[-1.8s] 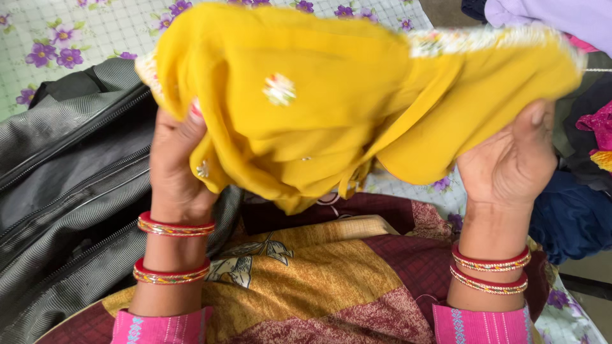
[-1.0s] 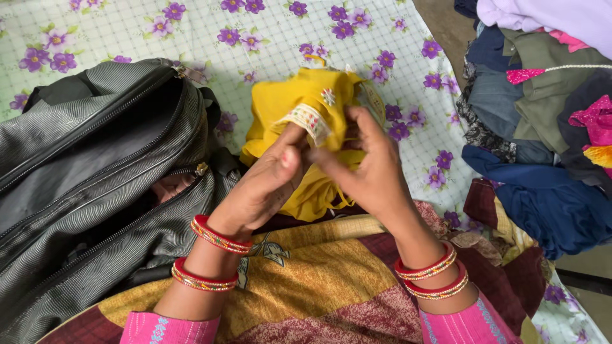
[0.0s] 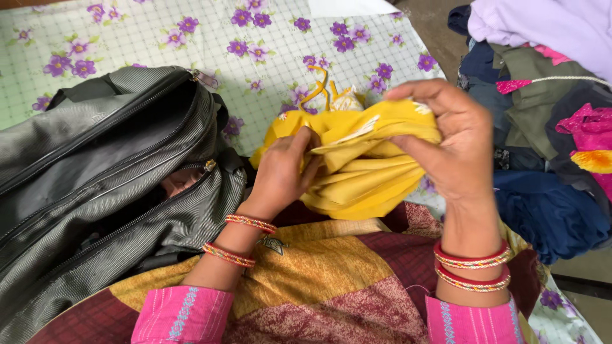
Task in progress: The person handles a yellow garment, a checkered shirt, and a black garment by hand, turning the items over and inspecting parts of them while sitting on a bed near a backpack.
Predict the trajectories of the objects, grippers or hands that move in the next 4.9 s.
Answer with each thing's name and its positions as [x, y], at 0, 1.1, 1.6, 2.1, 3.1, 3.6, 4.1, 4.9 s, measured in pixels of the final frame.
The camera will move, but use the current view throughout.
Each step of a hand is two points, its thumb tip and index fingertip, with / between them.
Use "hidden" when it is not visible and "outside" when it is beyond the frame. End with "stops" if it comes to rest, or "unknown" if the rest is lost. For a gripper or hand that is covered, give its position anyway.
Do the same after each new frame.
yellow embroidered garment: [349, 153] [374, 145] [344, 153] [358, 150] [374, 148] [358, 140] [360, 142] [320, 168]
left hand: [322, 162]/[316, 145] [310, 148]/[315, 141] [315, 157]/[323, 146] [320, 161]/[314, 142] [330, 183]/[330, 167] [282, 125]/[284, 127] [329, 169]/[323, 146] [316, 167]/[305, 130]
right hand: [394, 137]/[393, 99] [458, 106]/[463, 94] [365, 144]/[357, 119] [395, 132]/[401, 110] [427, 122]/[441, 102] [424, 117]/[442, 92] [373, 147]/[379, 123] [346, 162]/[339, 149]

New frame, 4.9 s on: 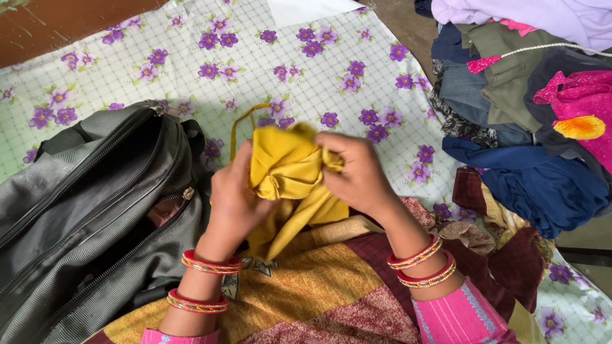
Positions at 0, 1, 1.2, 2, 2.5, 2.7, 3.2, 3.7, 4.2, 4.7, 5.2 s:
yellow embroidered garment: [292, 182] [301, 147] [293, 122] [258, 172] [257, 178] [304, 115] [297, 147] [299, 146] [292, 147] [291, 149] [301, 144]
left hand: [287, 182]/[269, 148] [243, 158]/[238, 142] [214, 147]/[201, 137] [268, 165]/[265, 143] [236, 161]/[247, 140] [227, 156]/[243, 142] [246, 149]/[265, 138] [281, 173]/[280, 152] [251, 156]/[256, 149] [264, 166]/[264, 153] [225, 143]/[213, 132]
right hand: [320, 171]/[310, 159] [351, 133]/[356, 109] [356, 123]/[366, 100] [273, 238]/[275, 225] [332, 140]/[326, 129] [445, 104]/[463, 72] [348, 174]/[348, 171] [343, 174]/[346, 176] [323, 154]/[342, 163] [342, 112]/[324, 107] [320, 140]/[313, 122]

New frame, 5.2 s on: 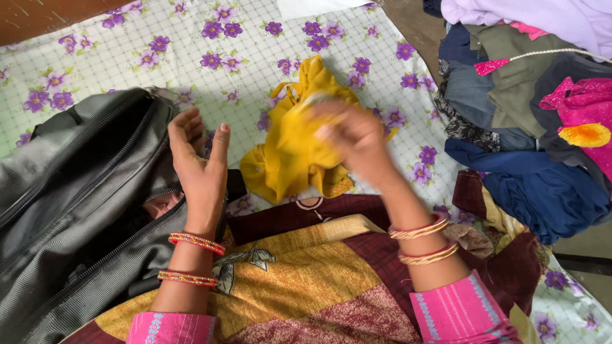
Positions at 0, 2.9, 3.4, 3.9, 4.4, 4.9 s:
yellow embroidered garment: [304, 139] [346, 109] [349, 105] [268, 172] [284, 148] [291, 140]
left hand: [226, 135]/[214, 123] [246, 102]/[247, 97] [208, 126]/[214, 114] [268, 143]/[263, 125] [198, 141]/[198, 119] [211, 128]/[204, 112]
right hand: [324, 135]/[317, 117] outside outside/[539, 49] [292, 161]/[273, 122] [353, 113]/[345, 89] [357, 95]/[357, 95]

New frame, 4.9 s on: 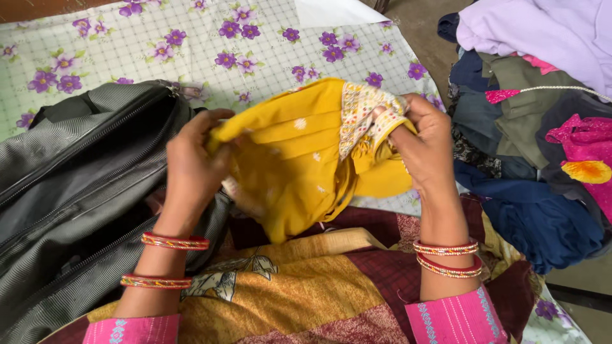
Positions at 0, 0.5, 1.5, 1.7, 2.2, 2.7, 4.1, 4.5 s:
yellow embroidered garment: [311, 153] [363, 140] [305, 149] [300, 145] [313, 149] [369, 141] [322, 131] [330, 155]
left hand: [232, 133]/[227, 117] [262, 178]/[269, 155] [267, 146]/[266, 136] [248, 127]/[242, 121] [262, 133]/[269, 113] [258, 171]/[254, 166] [244, 127]/[242, 133] [293, 177]/[286, 148]
right hand: [380, 116]/[380, 116] [457, 85]/[448, 77] [340, 151]/[331, 117] [347, 149]/[346, 125] [329, 167]/[335, 112] [437, 117]/[441, 98] [376, 114]/[377, 106] [362, 133]/[373, 105]

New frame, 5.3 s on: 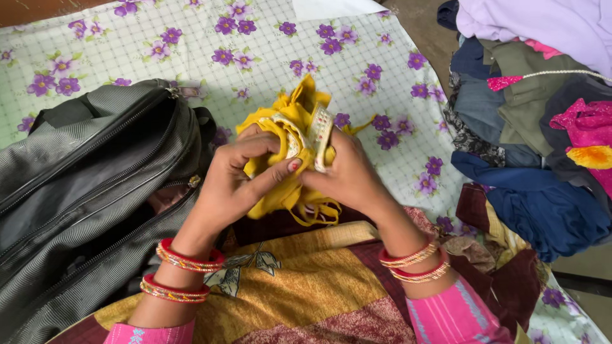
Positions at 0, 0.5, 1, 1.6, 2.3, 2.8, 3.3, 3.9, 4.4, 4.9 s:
yellow embroidered garment: [292, 153] [400, 130] [303, 141] [326, 135] [292, 146] [309, 150] [247, 154] [309, 170] [268, 152] [251, 153]
left hand: [293, 167]/[287, 159] [276, 189]/[291, 170] [271, 133]/[272, 126] [260, 149]/[250, 117] [268, 141]/[268, 110] [251, 148]/[241, 136] [225, 144]/[236, 140] [249, 152]/[276, 150] [226, 146]/[251, 134] [194, 150]/[238, 134]
right hand: [298, 181]/[301, 129] [462, 91]/[446, 62] [319, 177]/[320, 126] [405, 100]/[406, 71] [323, 141]/[319, 123] [374, 110]/[364, 101] [317, 151]/[317, 113] [383, 111]/[380, 91] [331, 169]/[323, 149] [333, 160]/[315, 139]

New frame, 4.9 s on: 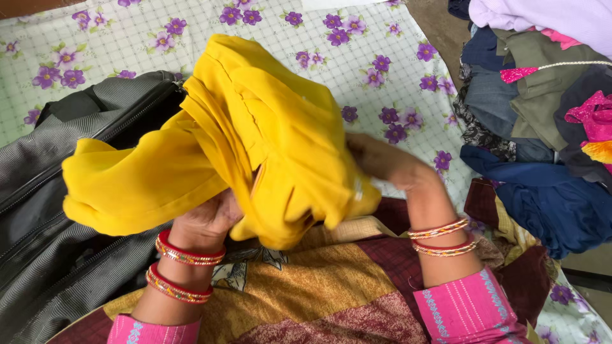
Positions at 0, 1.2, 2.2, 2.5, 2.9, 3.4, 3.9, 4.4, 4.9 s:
yellow embroidered garment: [253, 148] [285, 145] [313, 132] [310, 132] [304, 116] [306, 134] [330, 124] [346, 140] [358, 127]
left hand: [196, 145]/[240, 129] [224, 130]/[266, 117] [256, 167]/[254, 149] [270, 173]/[275, 150] [185, 119]/[145, 33] [253, 135]/[254, 90] [310, 186]/[294, 145] [317, 188]/[316, 145] [257, 150]/[264, 120]
right hand: [336, 155]/[319, 134] [331, 123]/[335, 103] [300, 193]/[292, 175] [307, 200]/[305, 188] [429, 116]/[438, 61] [344, 152]/[344, 110] [432, 92]/[435, 60] [445, 126]/[474, 93] [552, 67]/[568, 53]

